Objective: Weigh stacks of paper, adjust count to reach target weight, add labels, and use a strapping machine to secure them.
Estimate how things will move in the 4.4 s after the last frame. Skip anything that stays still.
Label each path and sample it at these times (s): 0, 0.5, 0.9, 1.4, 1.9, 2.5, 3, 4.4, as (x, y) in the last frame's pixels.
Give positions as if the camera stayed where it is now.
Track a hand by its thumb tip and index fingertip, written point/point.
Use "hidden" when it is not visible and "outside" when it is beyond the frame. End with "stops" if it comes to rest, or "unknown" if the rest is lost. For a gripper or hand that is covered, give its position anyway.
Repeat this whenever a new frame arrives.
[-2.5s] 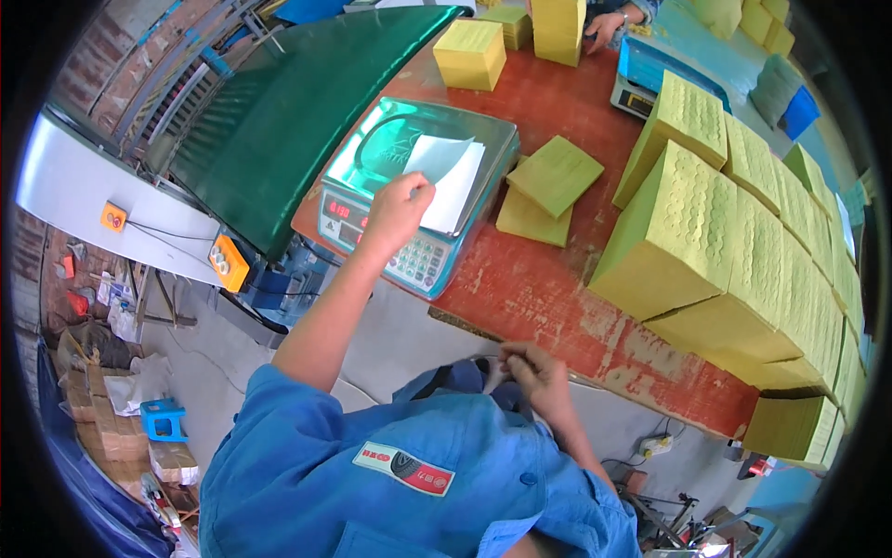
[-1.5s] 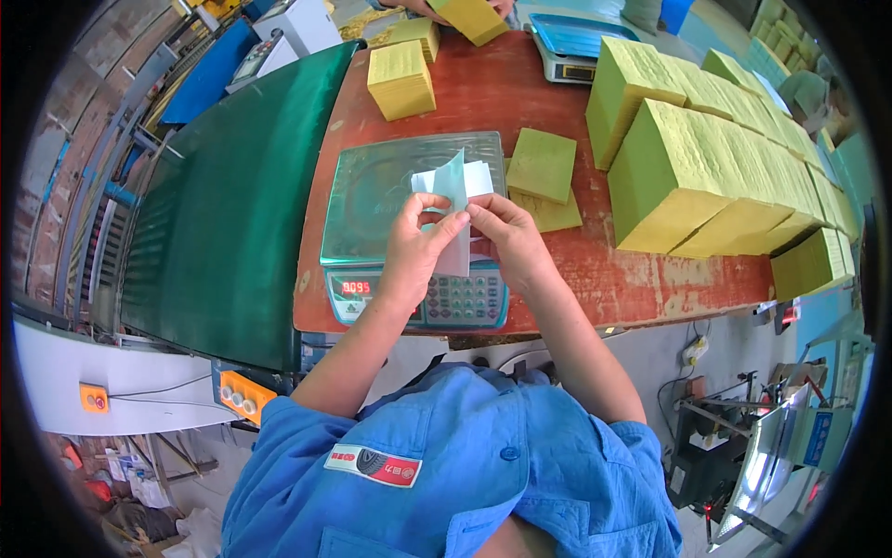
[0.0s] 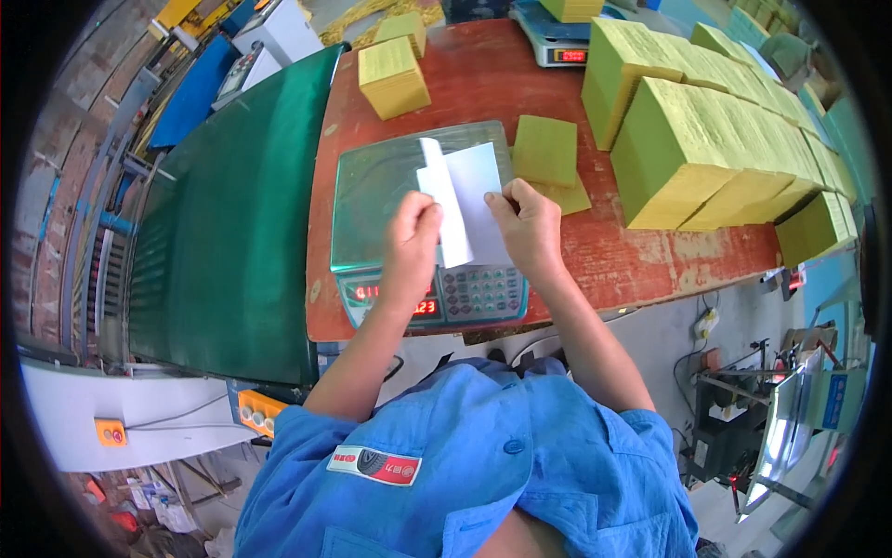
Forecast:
white paper label: (443, 202) (392, 204) (790, 244) (822, 204) (817, 209) (827, 218) (829, 219) hidden
white paper label: (478, 202) (604, 277) (692, 303) (759, 309) (754, 303) (754, 304) (777, 281) (776, 486)
thick stack of yellow paper: (814, 229) (814, 229) (814, 229) (814, 229) (814, 229) (814, 229) (814, 236) (778, 443)
left hand: (433, 210)/(431, 218) (353, 201)/(356, 167) (787, 209)/(795, 184) (824, 185)/(822, 178) (819, 185)/(819, 179) (830, 198)/(829, 191) (825, 234)/(830, 208) (799, 422)/(795, 416)
right hand: (491, 198)/(505, 209) (630, 276)/(633, 275) (707, 311)/(703, 312) (766, 317)/(762, 316) (761, 310)/(759, 309) (761, 310)/(760, 308) (785, 287)/(781, 275) (779, 490)/(781, 485)

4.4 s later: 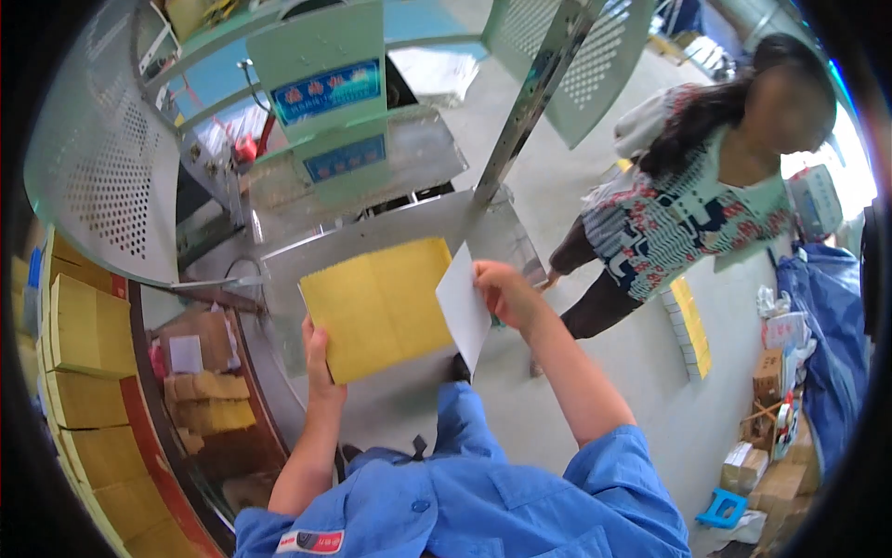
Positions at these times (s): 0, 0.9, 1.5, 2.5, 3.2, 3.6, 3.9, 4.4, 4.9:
white paper label: (463, 307) (455, 258) (462, 281) (455, 304) (440, 308) (445, 316) (441, 311) hidden hidden
thick stack of yellow paper: (381, 308) (384, 291) (387, 319) (382, 351) (378, 354) (382, 355) (381, 355) (384, 358) (399, 282)
left hand: (319, 328)/(322, 310) (311, 314)/(328, 302) (307, 339)/(329, 326) (305, 373)/(324, 357) (305, 373)/(323, 357) (306, 374)/(325, 358) (305, 375)/(324, 360) (308, 374)/(330, 358) (325, 296)/(346, 281)
right hand: (476, 281)/(466, 279) (450, 244)/(437, 229) (458, 266)/(441, 265) (469, 316)/(456, 300) (450, 331)/(446, 312) (460, 330)/(453, 316) (455, 329)/(449, 316) (453, 332)/(443, 321) (470, 260)/(454, 251)

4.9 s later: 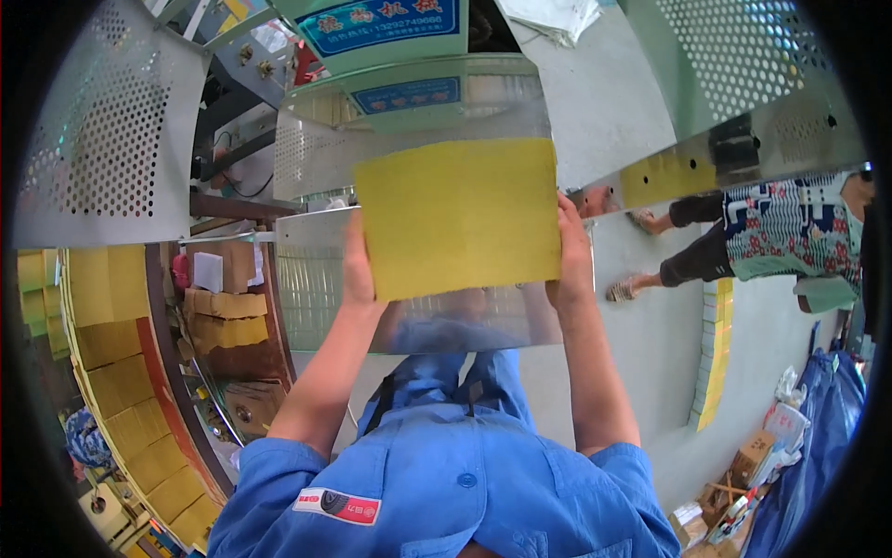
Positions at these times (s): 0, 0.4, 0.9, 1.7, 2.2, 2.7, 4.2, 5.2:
thick stack of yellow paper: (457, 218) (457, 198) (464, 179) (467, 176) (476, 174) (467, 188) (409, 243) (653, 464)
left hand: (358, 218)/(389, 203) (363, 194)/(389, 185) (386, 181)/(409, 171) (392, 181)/(408, 174) (413, 170)/(425, 161) (404, 194)/(416, 184) (334, 227)/(351, 228) (671, 452)/(681, 421)
right hand: (555, 211)/(537, 194) (561, 195)/(543, 177) (547, 177)/(534, 157) (542, 170)/(531, 151) (544, 171)/(524, 158) (546, 181)/(525, 165) (488, 212)/(468, 217) (659, 449)/(659, 431)

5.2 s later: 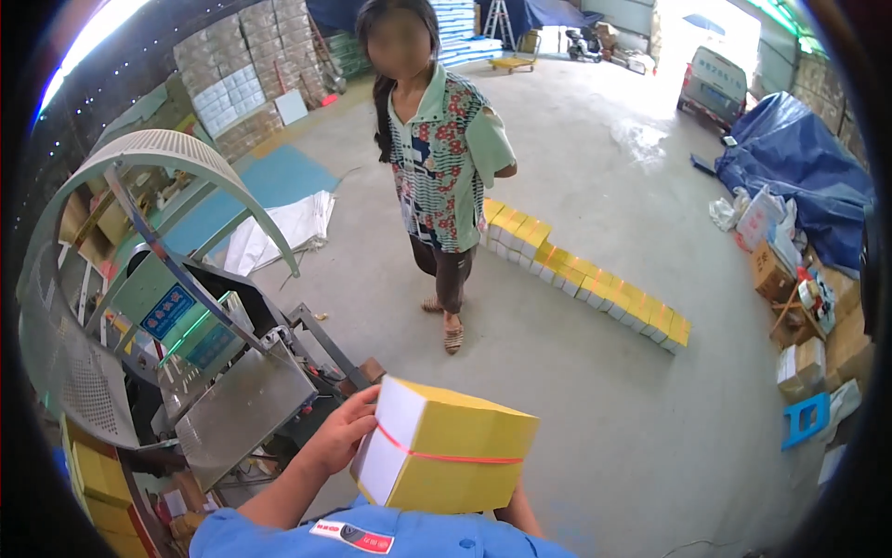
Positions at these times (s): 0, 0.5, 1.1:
white paper label: (389, 439) (528, 338) (539, 256)
thick stack of yellow paper: (453, 446) (564, 357) (579, 265)
left hand: (375, 419)/(384, 395) (525, 310)/(541, 326) (539, 240)/(548, 251)
right hand: (475, 431)/(464, 420) (585, 409)/(573, 403) (610, 265)/(602, 268)

